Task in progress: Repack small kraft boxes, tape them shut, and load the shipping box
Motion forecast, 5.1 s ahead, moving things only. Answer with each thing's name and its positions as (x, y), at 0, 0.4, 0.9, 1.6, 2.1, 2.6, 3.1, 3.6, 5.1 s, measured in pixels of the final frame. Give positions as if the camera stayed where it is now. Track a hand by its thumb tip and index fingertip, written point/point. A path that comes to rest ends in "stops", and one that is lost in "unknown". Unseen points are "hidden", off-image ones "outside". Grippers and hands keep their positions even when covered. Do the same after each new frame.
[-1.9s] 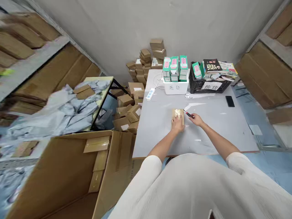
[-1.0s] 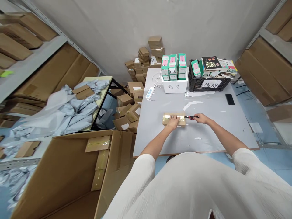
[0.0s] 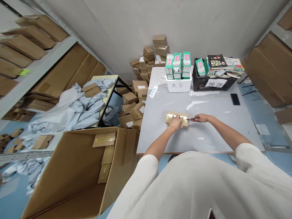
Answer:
red and black utility knife: (193, 119) (193, 121) (197, 117) (193, 122) (193, 121) (198, 115) (201, 116) (206, 118) (203, 121)
left hand: (181, 126)/(182, 121) (181, 126)/(182, 121) (180, 118)/(181, 113) (182, 118)/(184, 113) (181, 118)/(183, 114) (181, 119)/(183, 114) (182, 120)/(182, 115) (177, 123)/(178, 119) (170, 123)/(173, 115)
right hand: (194, 121)/(196, 122) (193, 123)/(194, 125) (198, 118)/(199, 120) (195, 125)/(193, 121) (195, 123)/(193, 120) (199, 119)/(198, 115) (202, 121)/(202, 118) (205, 124)/(207, 122) (188, 112)/(186, 111)

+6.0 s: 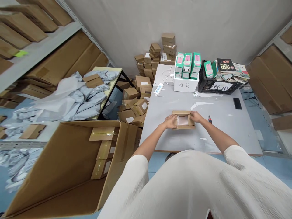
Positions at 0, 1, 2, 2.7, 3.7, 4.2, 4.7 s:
white foam wrapping pouch: (183, 120) (183, 120) (183, 120) (183, 120) (177, 115) (177, 115) hidden
left hand: (177, 128)/(177, 118) (173, 128)/(172, 117) (177, 128)/(175, 113) stops
right hand: (191, 116)/(190, 116) (187, 120)/(189, 112) (198, 118)/(197, 111) (190, 116)/(187, 116) (180, 121)/(179, 120) (182, 123)/(179, 121) unknown

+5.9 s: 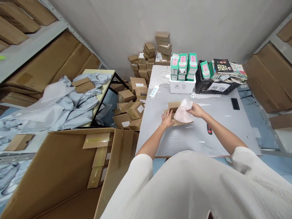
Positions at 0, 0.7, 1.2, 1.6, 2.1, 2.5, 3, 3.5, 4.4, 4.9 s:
white foam wrapping pouch: (183, 112) (181, 117) (188, 129) (183, 124) (183, 124) (175, 114) (178, 109) (179, 109) hidden hidden
small peach-colored booklet: hidden (180, 123) (181, 119) (181, 116) (183, 117) (192, 109) (194, 107) (191, 109) (182, 111) (182, 111)
left hand: (174, 122)/(173, 110) (178, 121)/(176, 121) (174, 122)/(178, 120) (175, 116)/(173, 113) (179, 119)/(177, 116) (166, 109)/(168, 106) (170, 113)/(173, 110) (176, 113)/(179, 111) (177, 112)/(175, 112) (176, 115)/(174, 114)
right hand: (186, 111)/(186, 107) (186, 113)/(185, 111) (185, 119)/(186, 122) (186, 119)/(186, 117) (188, 117)/(187, 118) (195, 111)/(195, 112) (197, 110)/(197, 110) (195, 110)/(194, 111) (189, 112)/(190, 109) (186, 116)/(185, 115)

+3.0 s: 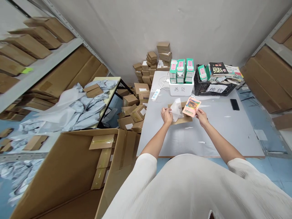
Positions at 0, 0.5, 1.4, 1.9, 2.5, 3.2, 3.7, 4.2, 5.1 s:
small peach-colored booklet: (192, 106) (189, 108) (180, 111) (179, 112) (175, 113) (177, 110) (170, 111) (173, 112) (213, 98)
left hand: (169, 113)/(172, 110) (175, 114)/(178, 112) (176, 112)/(174, 112) (175, 115)/(173, 114) (174, 112)/(175, 112) (174, 113)/(172, 111) (175, 112)/(174, 112) (174, 111)/(174, 112) (205, 108)/(203, 103)
right hand: (195, 109)/(194, 110) (192, 110)/(192, 111) (187, 111)/(189, 109) (183, 115)/(183, 115) (179, 119)/(178, 115) (182, 114)/(184, 112) (175, 119)/(173, 117) (182, 116)/(185, 115) (215, 105)/(214, 105)

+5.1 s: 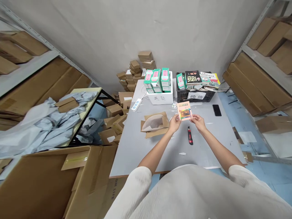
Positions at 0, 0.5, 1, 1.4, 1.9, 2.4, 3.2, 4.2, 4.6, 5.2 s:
small peach-colored booklet: (184, 111) (197, 95) (208, 77) (205, 77) stops
left hand: (182, 120)/(180, 115) (193, 105)/(191, 100) (198, 93)/(199, 89) (197, 97)/(198, 94) (192, 105)/(193, 101) (175, 118)/(177, 114) (185, 125)/(187, 123) (190, 126)/(191, 124) (190, 126)/(191, 125) (188, 125)/(189, 123)
right hand: (190, 117)/(191, 116) (202, 102)/(203, 102) (209, 83)/(211, 85) (206, 84)/(206, 83) (201, 99)/(200, 96) (187, 113)/(185, 109) (215, 117)/(218, 116) (215, 114)/(217, 113) (216, 118)/(215, 114) (208, 121)/(206, 117)

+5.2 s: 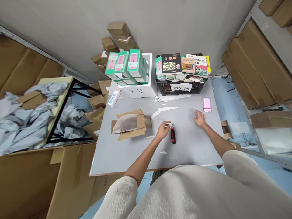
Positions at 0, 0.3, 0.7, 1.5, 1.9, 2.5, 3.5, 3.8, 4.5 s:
small kraft box: (131, 124) (131, 124) (131, 124) (136, 127) (129, 125) (87, 133) hidden hidden hidden
left hand: (169, 125)/(171, 123) (154, 125)/(157, 122) (123, 131)/(126, 126) (126, 131)/(126, 129) (121, 132)/(119, 128) (83, 143)/(80, 137) (53, 146)/(49, 140) (60, 152)/(57, 146) (33, 201)/(27, 196)
right hand: (196, 119)/(193, 113) (183, 119)/(181, 113) (160, 124)/(159, 119) (148, 130)/(148, 125) (142, 128)/(142, 123) (103, 136)/(105, 130) (75, 136)/(81, 126) (79, 141)/(82, 135) (40, 184)/(43, 180)

